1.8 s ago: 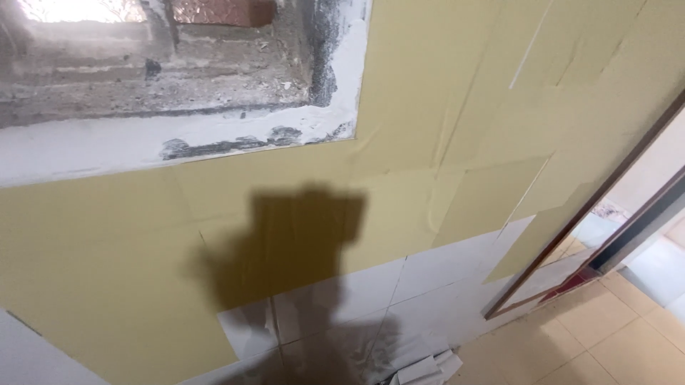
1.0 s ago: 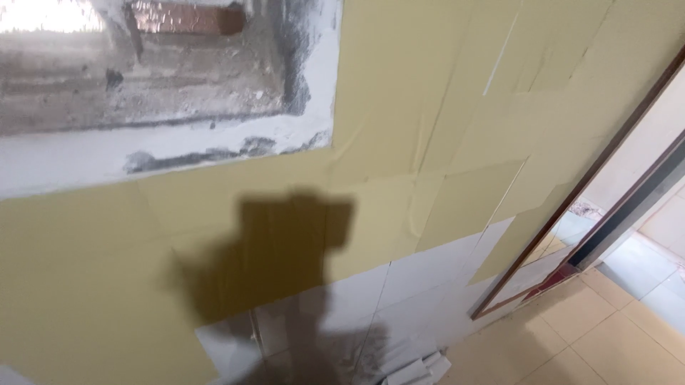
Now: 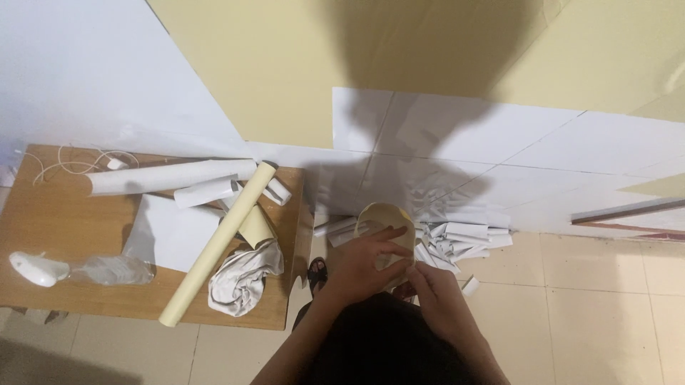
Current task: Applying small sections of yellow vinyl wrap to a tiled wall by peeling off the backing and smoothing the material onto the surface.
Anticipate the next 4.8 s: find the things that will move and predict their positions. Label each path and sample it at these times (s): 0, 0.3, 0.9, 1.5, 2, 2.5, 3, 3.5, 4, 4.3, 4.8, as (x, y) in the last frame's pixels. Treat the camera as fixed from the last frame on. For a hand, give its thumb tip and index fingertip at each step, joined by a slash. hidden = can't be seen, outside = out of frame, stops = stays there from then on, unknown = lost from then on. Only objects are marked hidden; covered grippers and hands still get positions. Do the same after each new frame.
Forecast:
yellow vinyl sheet with white backing: (383, 221) (390, 221) (393, 226) (388, 217) (377, 227) (371, 241) (369, 239) (376, 235) (404, 221) (392, 233) (384, 234)
left hand: (411, 262)/(412, 255) (407, 257)/(402, 268) (419, 256)/(421, 248) (407, 236)/(406, 247) (416, 252)/(417, 251) (411, 259)/(407, 263) (412, 250)/(412, 257) (409, 242)/(411, 253) (437, 257)/(436, 248) (435, 254)/(419, 276) (429, 244)/(427, 247)
right hand: (412, 269)/(400, 291) (415, 273)/(412, 296) (412, 279)/(417, 301) (406, 278)/(410, 298) (416, 261)/(418, 265) (430, 268)/(430, 289) (422, 273)/(431, 296) (425, 274)/(432, 295) (440, 255)/(437, 262) (449, 255)/(452, 280) (437, 256)/(447, 280)

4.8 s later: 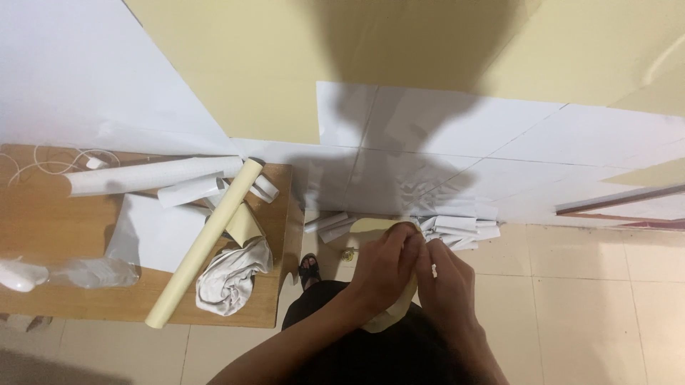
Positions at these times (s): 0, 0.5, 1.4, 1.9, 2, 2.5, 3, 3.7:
yellow vinyl sheet with white backing: (371, 230) (373, 225) (364, 256) (440, 224) (454, 275) (360, 262) (459, 298) (457, 311)
left hand: (415, 240)/(414, 243) (413, 223)/(419, 226) (415, 207)/(420, 223) (466, 253)/(449, 265) (466, 261)/(449, 272) (469, 293)/(435, 303) (437, 282)/(441, 266) (389, 289)/(392, 278)
right hand: (425, 251)/(434, 274) (428, 250)/(434, 272) (431, 245)/(434, 268) (475, 268)/(456, 222) (476, 283)/(445, 247) (480, 296)/(473, 290) (493, 282)/(491, 279) (594, 363)/(553, 362)

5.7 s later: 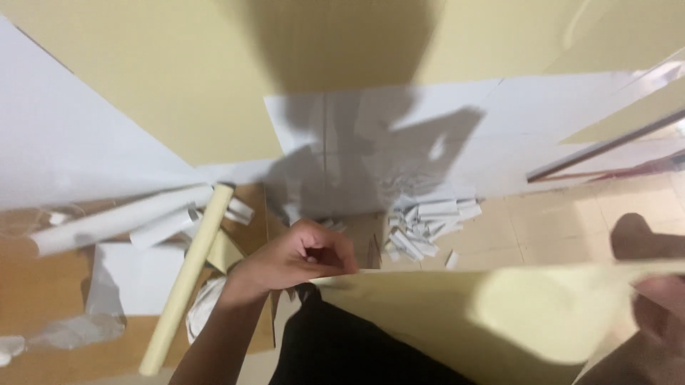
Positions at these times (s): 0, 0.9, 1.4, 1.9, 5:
yellow vinyl sheet with white backing: (476, 319) (451, 282) (428, 281) (409, 283) (397, 269)
left hand: (349, 278)/(354, 269) (319, 237)/(319, 228) (290, 218)/(289, 213) (281, 211)/(284, 206) (185, 268)/(171, 268)

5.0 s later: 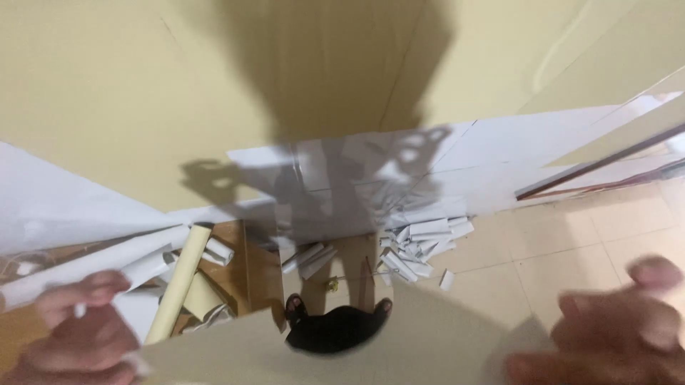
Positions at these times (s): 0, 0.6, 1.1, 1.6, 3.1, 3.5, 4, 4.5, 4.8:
yellow vinyl sheet with white backing: (353, 366) (351, 342) (346, 261) (326, 226) (321, 206) stops
left hand: (126, 357)/(111, 356) (160, 341)/(175, 328) (242, 231)/(222, 207) (249, 186)/(240, 185) (236, 163)/(234, 161) stops
right hand: outside (555, 339)/(563, 324) (463, 186)/(471, 174) (405, 165)/(408, 160) (410, 154)/(413, 151) (411, 155)/(414, 153) (404, 151)/(410, 151) (404, 147)/(409, 146) (403, 145)/(408, 141)

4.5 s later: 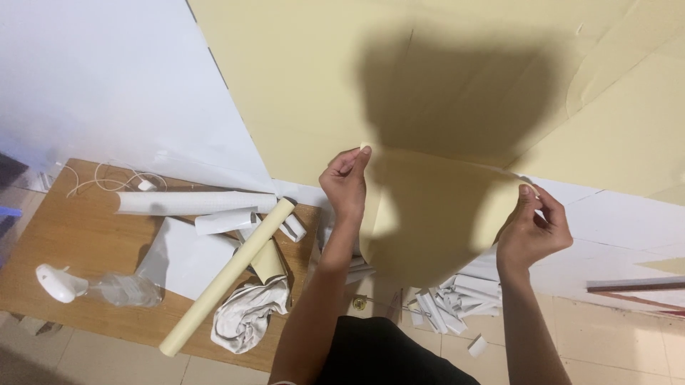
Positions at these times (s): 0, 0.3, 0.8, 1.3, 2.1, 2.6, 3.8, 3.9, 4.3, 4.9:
yellow vinyl sheet with white backing: (428, 216) (430, 215) (431, 214) (432, 215) (431, 212) (427, 197) stops
left hand: (365, 149)/(363, 149) (369, 148)/(365, 148) (370, 148)/(365, 147) (371, 147)/(367, 147) (369, 150)/(365, 151) (376, 148)/(366, 152) stops
right hand: (529, 187)/(534, 188) (524, 185)/(532, 184) (517, 177)/(525, 178) (518, 175)/(526, 179) (517, 172)/(529, 181) (518, 172)/(538, 184) (508, 173)/(552, 188) (514, 174)/(562, 191) (488, 167)/(530, 189) (509, 167)/(542, 193)

